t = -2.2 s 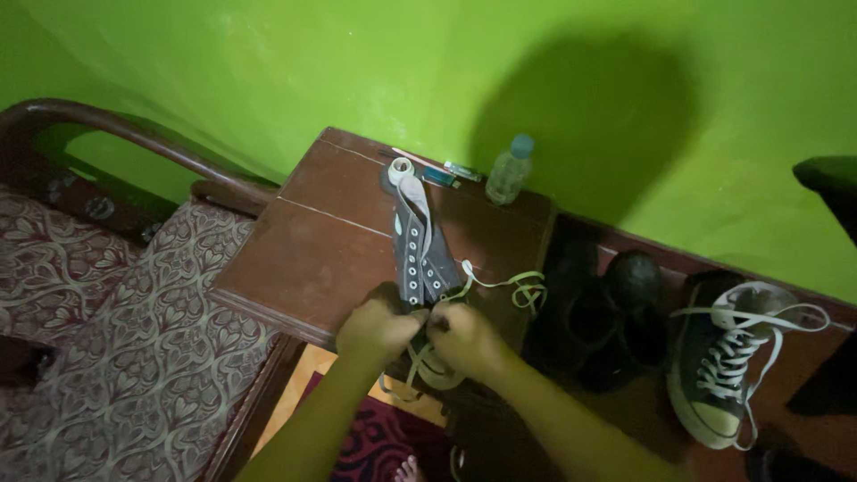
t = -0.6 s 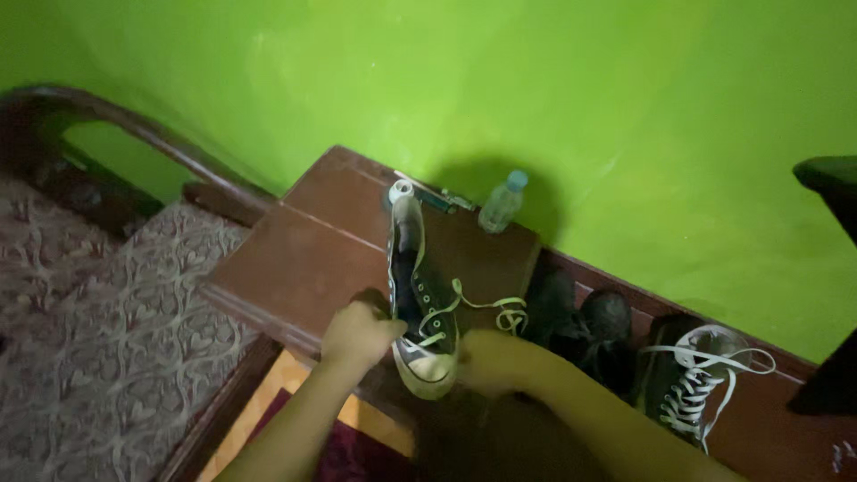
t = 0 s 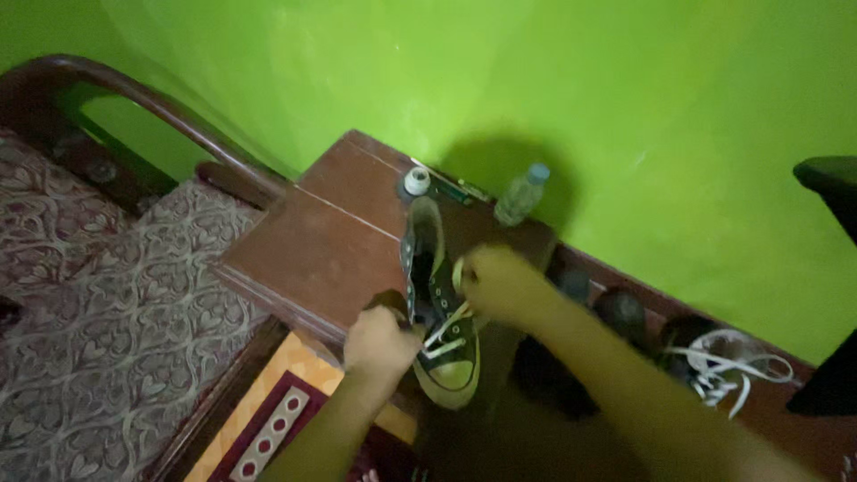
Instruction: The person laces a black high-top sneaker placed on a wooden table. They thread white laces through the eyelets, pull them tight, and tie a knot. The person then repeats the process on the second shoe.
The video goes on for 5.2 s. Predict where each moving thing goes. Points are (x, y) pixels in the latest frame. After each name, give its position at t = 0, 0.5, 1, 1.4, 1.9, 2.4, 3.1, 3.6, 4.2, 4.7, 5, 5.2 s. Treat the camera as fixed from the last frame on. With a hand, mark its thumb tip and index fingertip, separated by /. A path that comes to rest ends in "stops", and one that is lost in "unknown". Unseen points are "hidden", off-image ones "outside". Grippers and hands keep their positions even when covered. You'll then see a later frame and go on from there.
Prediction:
black high-top sneaker: (439, 311) (438, 330) (448, 304) (445, 311) (442, 294) (447, 277) (453, 286) (449, 271) (446, 296) (452, 302) stops
white shoelace: (453, 319) (416, 311) (457, 319) (473, 312) (482, 296) (487, 296) (485, 304) (487, 309) (465, 317) (454, 316) (438, 311) (421, 330)
left hand: (418, 326)/(398, 312) (328, 301)/(349, 314) (399, 323)/(399, 291) (419, 295)/(413, 290) (463, 334)/(454, 332) (465, 332)/(455, 316) (459, 298)/(459, 297) (454, 328)/(456, 316) (409, 302)/(406, 288) (418, 347)/(410, 346) (370, 345)/(360, 312) (286, 295)/(270, 268)
right hand: (453, 286)/(463, 292) (430, 202)/(413, 209) (489, 343)/(495, 323) (471, 348)/(485, 325) (476, 347)/(482, 330) (472, 348)/(481, 334) (473, 348)/(482, 333) (470, 347)/(480, 330) (471, 346)/(480, 330) (445, 354)/(483, 337) stops

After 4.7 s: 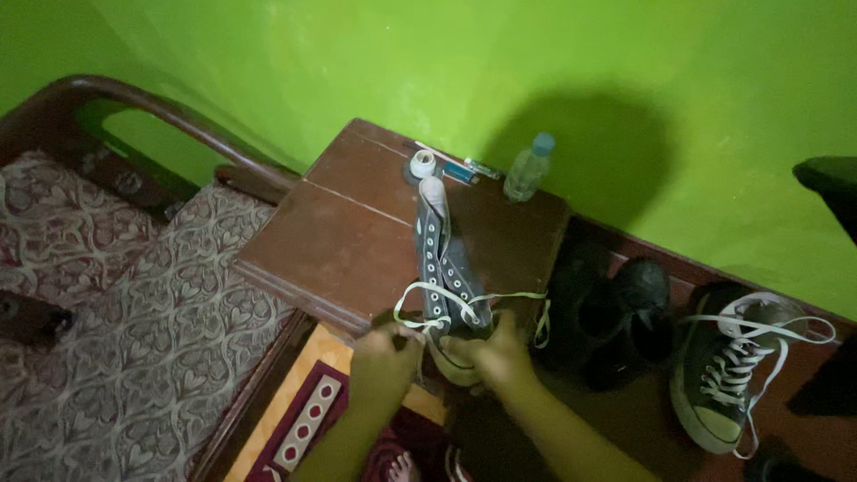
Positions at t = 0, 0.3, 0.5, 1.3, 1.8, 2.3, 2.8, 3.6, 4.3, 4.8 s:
white shoelace: (453, 301) (437, 297) (418, 318) (450, 321) (456, 317) (463, 244) (439, 14) outside (438, 127) (443, 304)
left hand: (419, 335)/(412, 334) (372, 337)/(359, 305) (282, 297)/(262, 273) (406, 314)/(418, 335) (387, 241)/(407, 241) outside/(455, 2) unknown
right hand: (443, 340)/(485, 320) (443, 345)/(482, 320) (443, 345)/(481, 319) (495, 288)/(491, 309) (506, 217)/(495, 221) outside unknown

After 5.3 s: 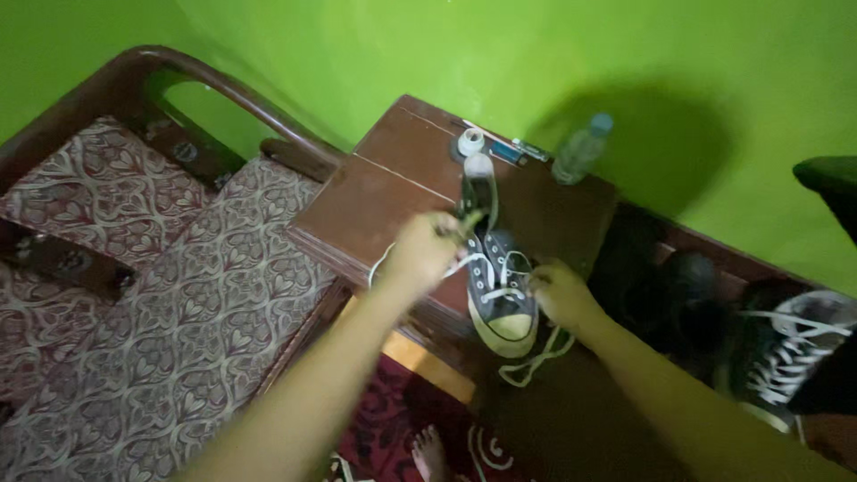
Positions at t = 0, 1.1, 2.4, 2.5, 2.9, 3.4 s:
black high-top sneaker: (495, 268) (484, 231) (476, 239) (480, 239) (487, 231) (486, 242)
white shoelace: (501, 292) (492, 314) (495, 341) stops
left hand: (461, 232)/(467, 235) (478, 262)/(475, 258) (479, 286)/(471, 288) (479, 282)/(478, 285) (490, 278)/(491, 273) (484, 288)/(489, 282)
right hand: (530, 284)/(531, 292) (524, 295)/(522, 297) (511, 287)/(512, 286) (512, 286)/(513, 285) (512, 286)/(513, 286) (500, 285)/(501, 286)

